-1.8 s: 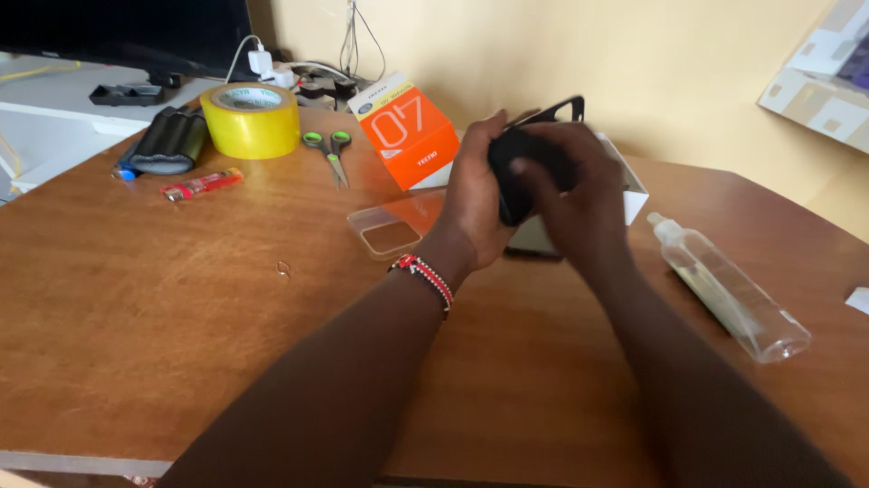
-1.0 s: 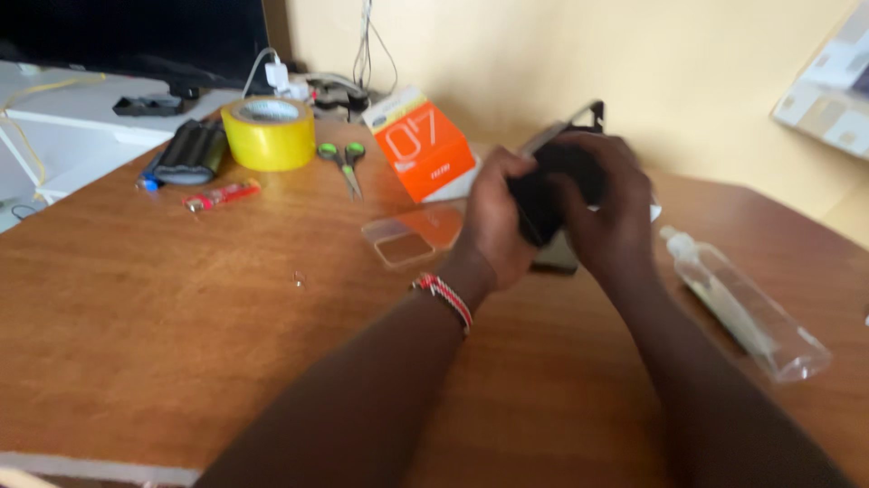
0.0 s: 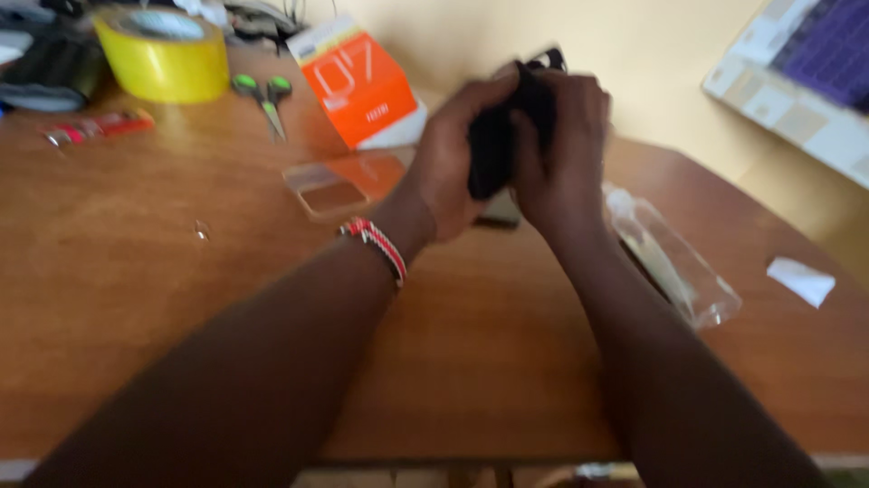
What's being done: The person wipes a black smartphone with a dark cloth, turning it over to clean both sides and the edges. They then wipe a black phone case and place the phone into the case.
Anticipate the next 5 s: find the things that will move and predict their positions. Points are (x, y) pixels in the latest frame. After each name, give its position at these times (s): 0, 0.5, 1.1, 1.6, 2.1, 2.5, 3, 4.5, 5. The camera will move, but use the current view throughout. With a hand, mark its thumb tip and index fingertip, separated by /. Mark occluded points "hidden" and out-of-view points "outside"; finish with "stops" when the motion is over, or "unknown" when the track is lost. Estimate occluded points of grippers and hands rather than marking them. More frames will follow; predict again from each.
black phone case: (523, 102) (495, 95) (502, 89) (477, 109) (480, 99) (478, 95) (486, 99) (479, 119) (494, 110)
dark cloth: (508, 129) (463, 129) (489, 123) (463, 120) (448, 123) (452, 111) (461, 113) (529, 103) (583, 84)
left hand: (488, 71)/(516, 79) (456, 62)/(505, 88) (463, 65)/(499, 83) (426, 53)/(479, 93) (442, 56)/(470, 81) (434, 65)/(468, 81) (442, 53)/(485, 75) (458, 101)/(467, 93) (470, 88)/(468, 82)
right hand: (501, 119)/(512, 82) (473, 130)/(492, 88) (504, 102)/(513, 71) (469, 127)/(475, 94) (449, 135)/(460, 82) (464, 131)/(462, 84) (470, 126)/(475, 76) (526, 112)/(533, 76) (599, 75)/(601, 51)

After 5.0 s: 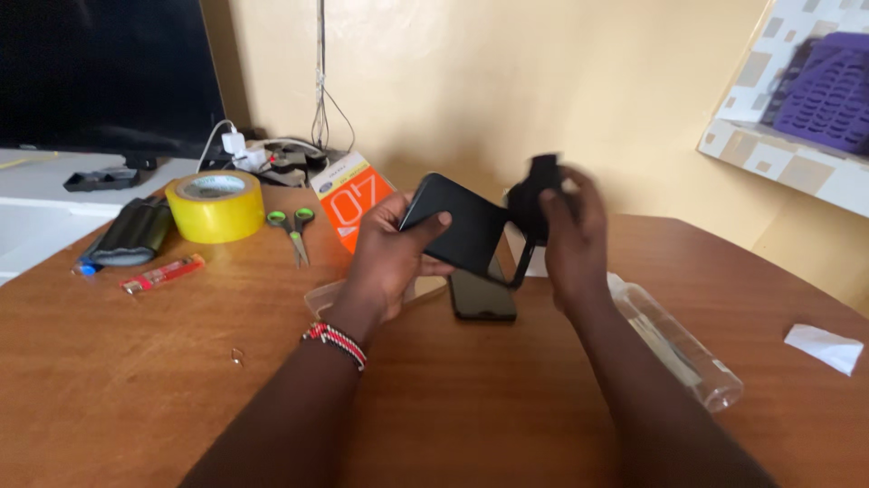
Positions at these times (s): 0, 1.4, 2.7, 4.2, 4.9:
black phone case: (464, 229) (429, 259) (467, 249) (455, 210) (441, 196)
dark cloth: (538, 198) (450, 229) (489, 206) (461, 229) (407, 256)
left hand: (441, 216)/(441, 210) (415, 193)/(459, 214) (447, 196)/(457, 196) (426, 207)/(454, 188) (395, 197)/(439, 182)
right hand: (548, 191)/(549, 170) (447, 242)/(461, 204) (491, 212)/(501, 181) (463, 233)/(456, 194) (409, 267)/(425, 195)

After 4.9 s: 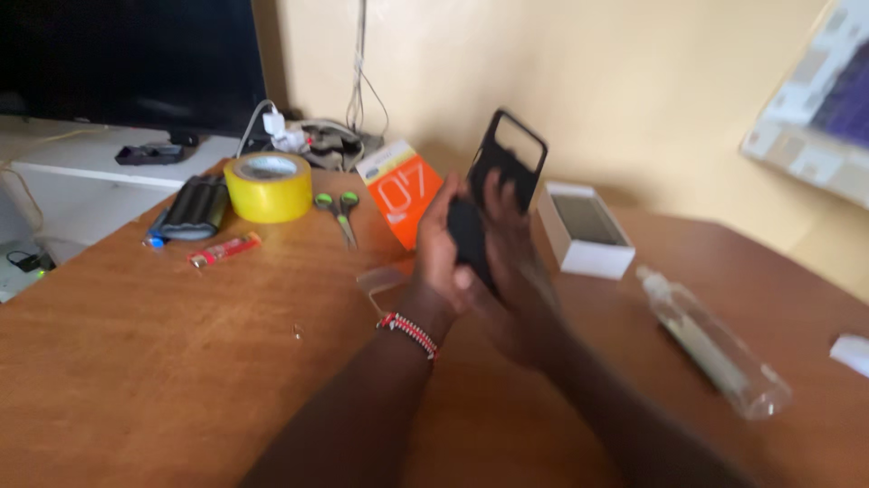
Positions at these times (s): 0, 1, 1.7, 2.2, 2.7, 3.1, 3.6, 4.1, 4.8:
black phone case: (502, 176) (513, 180) (472, 178) (487, 188) (502, 205) (496, 223) (479, 214) (494, 221) (486, 211)
dark cloth: (468, 233) (541, 154) (513, 166) (513, 176) (510, 180) (505, 197) (490, 211) (500, 203) (510, 233)
left hand: (457, 175)/(501, 161) (483, 178)/(505, 167) (454, 170)/(500, 170) (452, 179)/(508, 182) (482, 188)/(518, 193) (468, 182)/(519, 177) (458, 189)/(486, 185) (457, 180)/(505, 184) (454, 181)/(516, 191)
right hand: (470, 244)/(491, 174) (533, 165)/(536, 145) (510, 175)/(523, 150) (509, 199)/(517, 161) (507, 213)/(513, 172) (496, 233)/(497, 189) (497, 248)/(482, 209) (494, 250)/(492, 208) (500, 256)/(498, 207)

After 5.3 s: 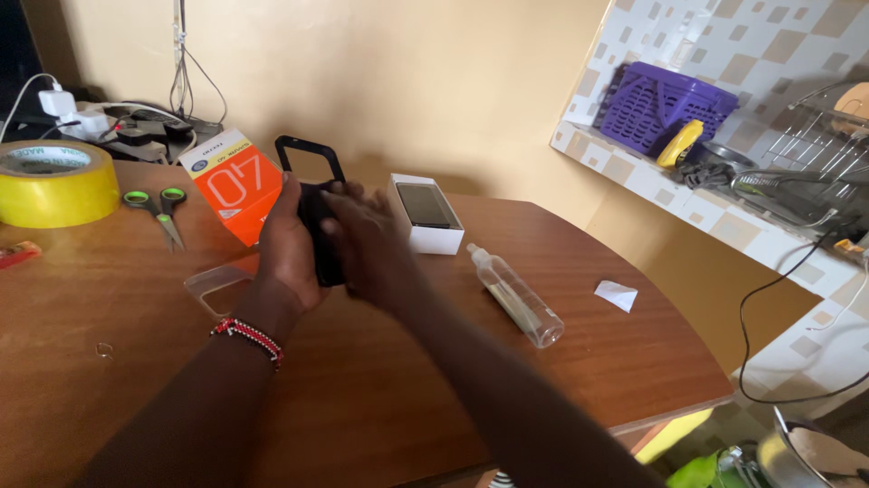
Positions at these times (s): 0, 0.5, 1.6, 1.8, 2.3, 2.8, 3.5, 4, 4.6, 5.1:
black phone case: (315, 209) (317, 196) (338, 185) (339, 183) (329, 171) (322, 175) (333, 176) (321, 197) (315, 186) (335, 193)
dark cloth: (320, 210) (309, 202) (338, 188) (344, 199) (347, 208) (340, 226) (354, 223) (340, 219) (327, 201) (343, 172)
left hand: (281, 173)/(345, 184) (275, 182)/(341, 182) (297, 177)/(345, 182) (307, 178)/(346, 185) (292, 164)/(339, 157) (288, 167)/(333, 154) (301, 167)/(351, 169) (295, 159)/(340, 176) (285, 172)/(333, 176) (313, 188)/(357, 186)
right hand: (335, 233)/(331, 203) (324, 231)/(307, 187) (357, 232)/(336, 198) (350, 236)/(343, 202) (354, 239)/(347, 197) (336, 238)/(329, 198) (348, 227)/(337, 190) (341, 241)/(334, 207) (327, 230)/(319, 176) (338, 205)/(336, 166)

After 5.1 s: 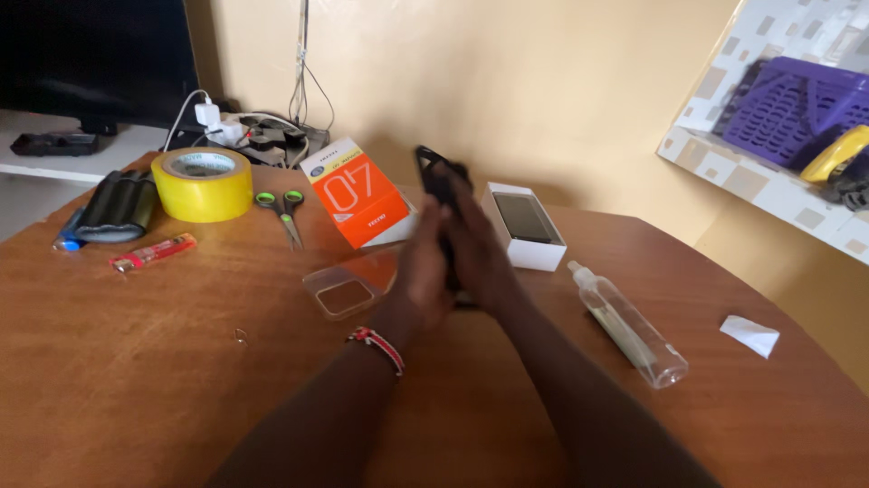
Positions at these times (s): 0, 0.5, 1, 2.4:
black phone case: (437, 206) (418, 217) (429, 227) (412, 203)
dark cloth: (451, 187) (522, 248) (557, 300) (557, 300)
black smartphone: (464, 287) (464, 287) (460, 272) (470, 216)
left hand: (419, 201)/(457, 200) (400, 202)/(413, 204) (422, 213)/(441, 222) (408, 204)/(432, 199)
right hand: (442, 219)/(441, 180) (524, 246)/(527, 234) (436, 284)/(481, 267) (470, 236)/(481, 215)

